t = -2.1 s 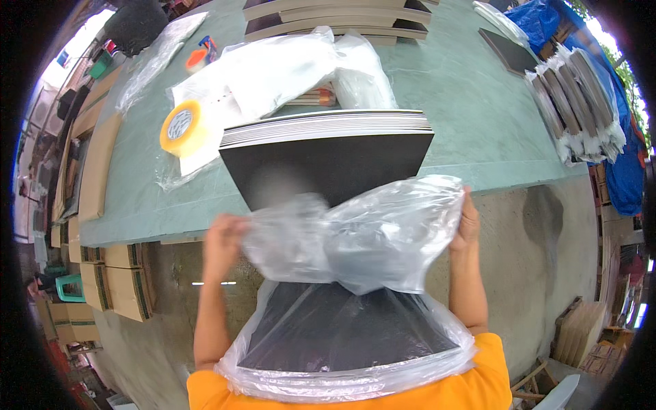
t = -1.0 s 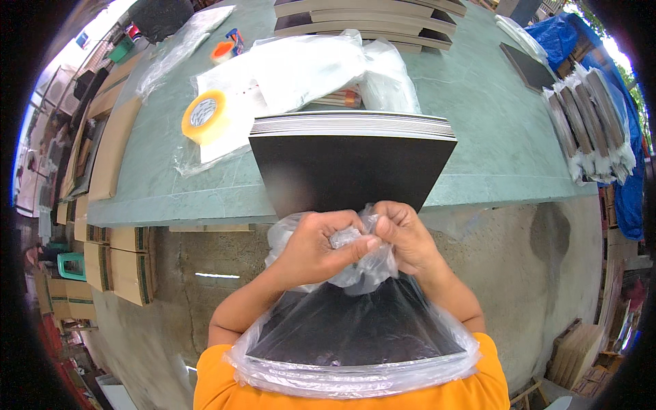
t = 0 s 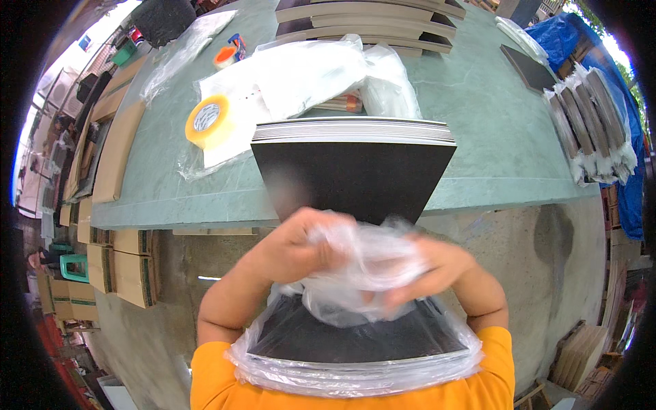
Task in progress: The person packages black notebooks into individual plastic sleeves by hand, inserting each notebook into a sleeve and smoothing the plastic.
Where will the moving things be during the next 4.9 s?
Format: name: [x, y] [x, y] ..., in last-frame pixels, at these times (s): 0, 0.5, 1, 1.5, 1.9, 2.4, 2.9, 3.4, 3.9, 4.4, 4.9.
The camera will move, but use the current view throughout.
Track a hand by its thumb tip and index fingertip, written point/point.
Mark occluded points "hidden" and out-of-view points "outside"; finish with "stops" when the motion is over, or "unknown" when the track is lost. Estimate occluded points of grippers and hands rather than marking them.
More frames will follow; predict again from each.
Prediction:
thin black and white notebook: [352, 181] [352, 181] [339, 212] [341, 228] [351, 257] [356, 307] [357, 314] [351, 317] stops
clear plastic sleeve: [364, 272] [357, 249] [329, 182] [353, 216] [365, 253] [356, 310] [358, 317] [352, 320] stops
clear plastic sleeve: [277, 215] [254, 211] [265, 245] [257, 238] [239, 250] [254, 243] [233, 253] [330, 250] [360, 244] [385, 242] [411, 238]
clear plastic sleeve: hidden hidden hidden hidden hidden hidden hidden hidden hidden [268, 248] [244, 243]
left hand: [344, 246]/[356, 243] [282, 262]/[283, 258] [230, 179]/[240, 137] [237, 201]/[249, 179] [281, 259]/[289, 252] [295, 255]/[290, 244] [335, 271]/[331, 272] [298, 180]/[296, 193] [341, 229]/[327, 221] [369, 251]/[361, 243] [381, 268]/[383, 245]
right hand: [391, 307]/[380, 295] [433, 276]/[431, 268] [465, 184]/[451, 137] [486, 224]/[492, 208] [418, 250]/[413, 250] [409, 241]/[412, 229] [375, 280]/[374, 265] [372, 269]/[363, 249] [383, 258]/[373, 243] [401, 214]/[396, 224] [425, 243]/[430, 196]

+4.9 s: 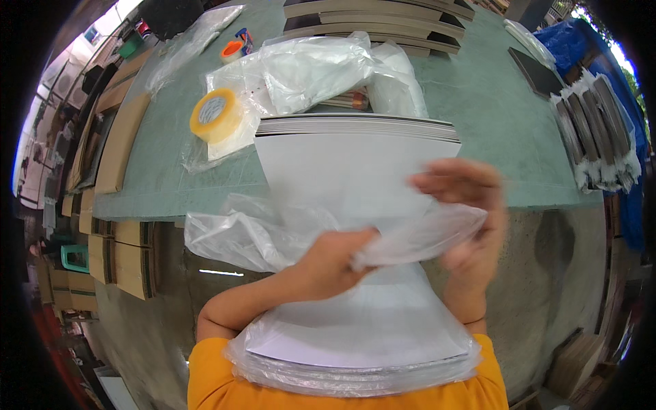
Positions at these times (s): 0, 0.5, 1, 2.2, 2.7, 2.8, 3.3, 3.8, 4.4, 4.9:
thin black and white notebook: [355, 184] [355, 184] [355, 184] [338, 209] [353, 256] [358, 262] [341, 301] [352, 312] stops
clear plastic sleeve: [415, 236] [395, 220] [392, 208] [332, 175] [354, 253] [360, 266] [341, 305] [352, 315] stops
clear plastic sleeve: [246, 236] [265, 233] hidden [248, 239] [239, 276] [251, 269] [272, 276] [337, 261] [349, 243] [340, 201]
left hand: [383, 266]/[385, 243] [333, 224]/[353, 196] [337, 200]/[345, 194] [231, 155]/[229, 121] [255, 249]/[273, 236] [285, 253]/[294, 247] [284, 342]/[309, 337] [381, 223]/[393, 198] [342, 212]/[334, 190] [256, 177]/[245, 178]
right hand: [429, 241]/[436, 194] [485, 161]/[458, 177] [425, 188]/[416, 188] [464, 191]/[451, 150] [446, 253]/[440, 250] [423, 253]/[420, 253] [441, 320]/[410, 315] [357, 252]/[351, 241] [388, 238]/[391, 238] [414, 228]/[410, 235]

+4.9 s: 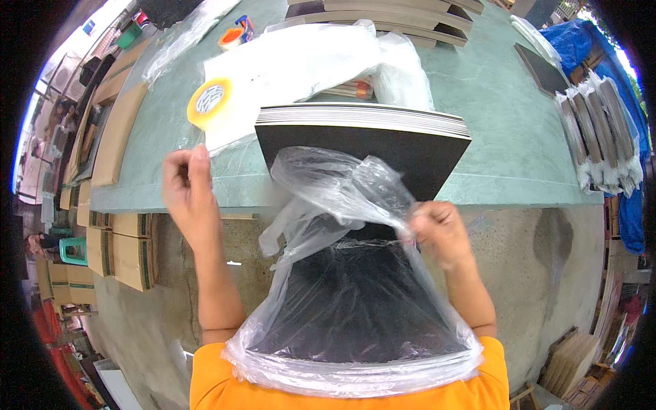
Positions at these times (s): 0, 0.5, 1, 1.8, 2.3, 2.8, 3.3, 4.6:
thin black and white notebook: [364, 159] [364, 159] [364, 159] [345, 214] [362, 258] [350, 298] [357, 321] [357, 321]
clear plastic sleeve: [338, 195] [388, 226] [376, 262] [349, 194] [367, 263] [348, 301] [356, 325] [356, 325]
left hand: [249, 172]/[238, 174] [369, 210]/[367, 221] [316, 293]/[327, 281] [238, 177]/[255, 150] [296, 247]/[298, 245] [329, 309]/[346, 304] [409, 124]/[408, 116] [342, 231]/[334, 226]
right hand: [417, 224]/[412, 231] [415, 250]/[395, 243] [408, 280]/[412, 258] [484, 199]/[484, 175] [406, 242]/[406, 240] [386, 316]/[362, 308] [361, 268]/[350, 259] [351, 239]/[348, 220]

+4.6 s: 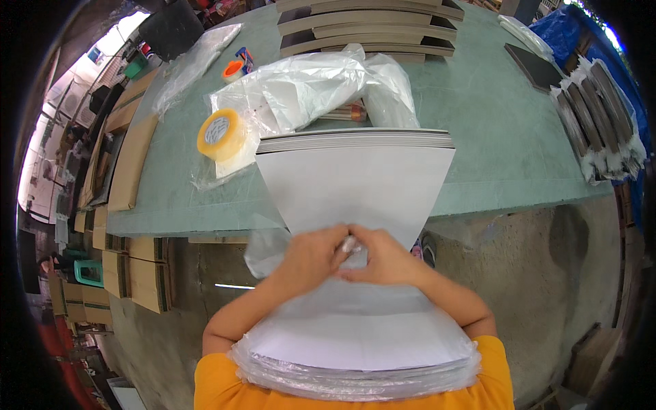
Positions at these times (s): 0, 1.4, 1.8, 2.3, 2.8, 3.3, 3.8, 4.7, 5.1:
thin black and white notebook: [355, 193] [355, 193] [355, 193] [355, 193] [355, 193] [355, 193] [343, 234] [364, 324] [364, 317]
clear plastic sleeve: [308, 261] [300, 240] [377, 237] [401, 296] [351, 297] [378, 263] [318, 211] [355, 324] [361, 320]
left hand: [343, 249]/[336, 244] [366, 265]/[358, 248] [364, 233]/[371, 188] [350, 259]/[359, 262] [322, 257]/[316, 248] [303, 287]/[293, 279] [240, 208]/[257, 173] [288, 281]/[294, 286] [303, 262]/[299, 261]
right hand: [351, 256]/[348, 238] [414, 250]/[410, 232] [386, 226]/[380, 215] [425, 252]/[417, 283] [430, 310]/[425, 295] [461, 222]/[457, 204] [475, 206]/[465, 175] [425, 261]/[420, 259] [422, 249]/[422, 243]

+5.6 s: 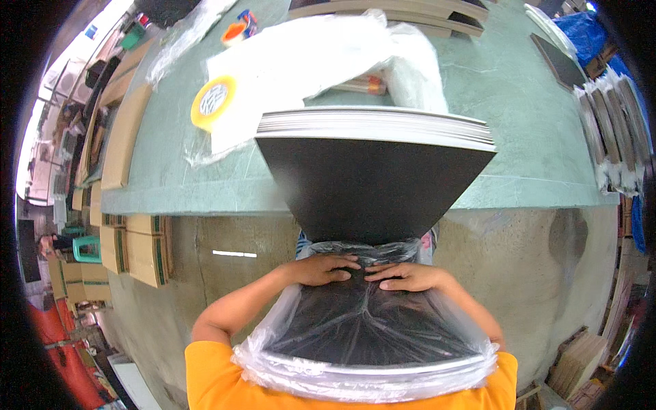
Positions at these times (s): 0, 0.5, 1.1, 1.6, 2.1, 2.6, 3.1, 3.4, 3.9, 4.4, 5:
clear plastic sleeve: hidden [413, 69] [411, 50] [110, 77] [359, 210] [366, 202] [399, 231] [375, 243] [395, 242] [411, 222] [393, 221]
clear plastic sleeve: hidden hidden hidden hidden hidden hidden hidden hidden hidden [256, 255] [240, 237]
left hand: [348, 284]/[357, 276] [413, 56]/[402, 48] [399, 17]/[384, 13] [237, 132]/[229, 106] [315, 195]/[322, 187] [338, 214]/[328, 193] [351, 234]/[360, 222] [188, 218]/[189, 213] [340, 247]/[338, 242] [351, 254]/[353, 246] [184, 214]/[190, 209]
right hand: [383, 288]/[368, 278] [370, 269]/[360, 257] [372, 267]/[363, 256] [375, 264]/[366, 255] [444, 206]/[417, 191] [412, 225]/[414, 225] [453, 214]/[440, 205] [465, 234]/[451, 226] [475, 228]/[464, 237] [493, 225]/[484, 237] [508, 200]/[503, 208]

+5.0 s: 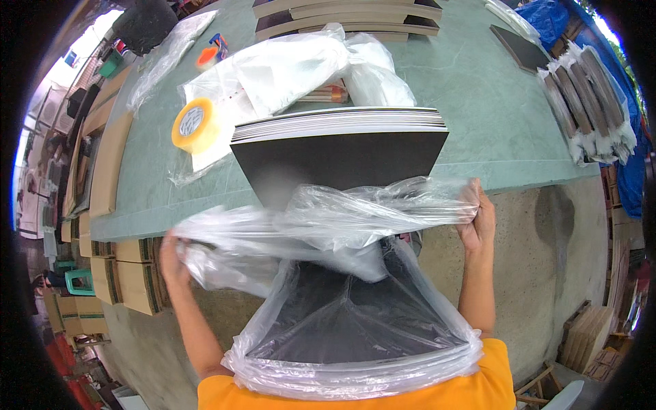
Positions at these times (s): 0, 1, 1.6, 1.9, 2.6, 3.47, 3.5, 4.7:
thin black and white notebook: [338, 169] [338, 169] [338, 169] [334, 208] [363, 282] [352, 317] stops
clear plastic sleeve: [364, 215] [369, 264] [376, 224] [327, 176] [363, 285] [352, 320] stops
clear plastic sleeve: [226, 251] [217, 211] [210, 231] [212, 242] [282, 242] [303, 234] [329, 239] [331, 197]
left hand: [171, 233]/[177, 227] [288, 260]/[304, 248] [278, 266]/[268, 258] [219, 177]/[224, 142] [294, 247]/[299, 247] [357, 207]/[359, 198] [341, 195]/[344, 188] [347, 237]/[341, 224]
right hand: [475, 182]/[472, 189] [436, 284]/[419, 281] [453, 175]/[450, 155] [466, 160]/[451, 129] [409, 237]/[406, 231] [342, 256]/[334, 246] [346, 253]/[337, 243] [383, 219]/[377, 227]

